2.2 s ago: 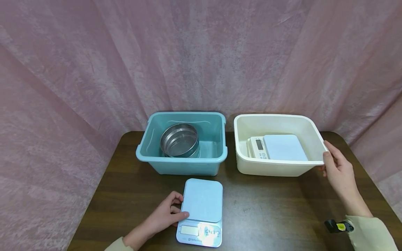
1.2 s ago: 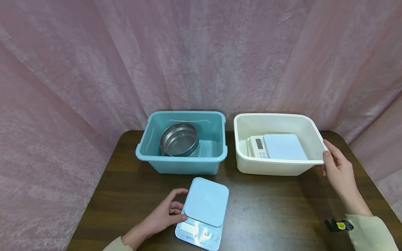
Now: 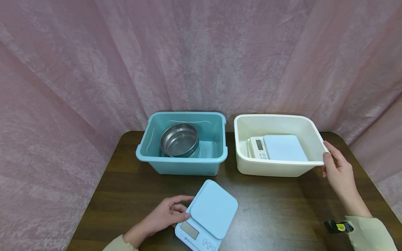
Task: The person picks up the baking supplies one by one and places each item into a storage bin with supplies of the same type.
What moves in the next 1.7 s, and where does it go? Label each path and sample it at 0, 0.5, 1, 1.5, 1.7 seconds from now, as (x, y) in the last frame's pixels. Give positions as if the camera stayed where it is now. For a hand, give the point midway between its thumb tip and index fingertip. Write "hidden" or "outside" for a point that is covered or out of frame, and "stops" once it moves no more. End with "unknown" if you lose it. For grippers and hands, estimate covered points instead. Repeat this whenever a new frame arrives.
light blue digital kitchen scale: (207, 217) (211, 215) (216, 212) (223, 207) (225, 202)
left hand: (190, 205) (193, 201) (197, 197) (202, 190) (203, 186)

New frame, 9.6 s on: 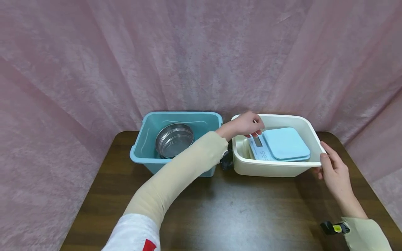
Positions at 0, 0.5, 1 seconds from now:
left hand: (261, 128) (253, 141) (243, 162)

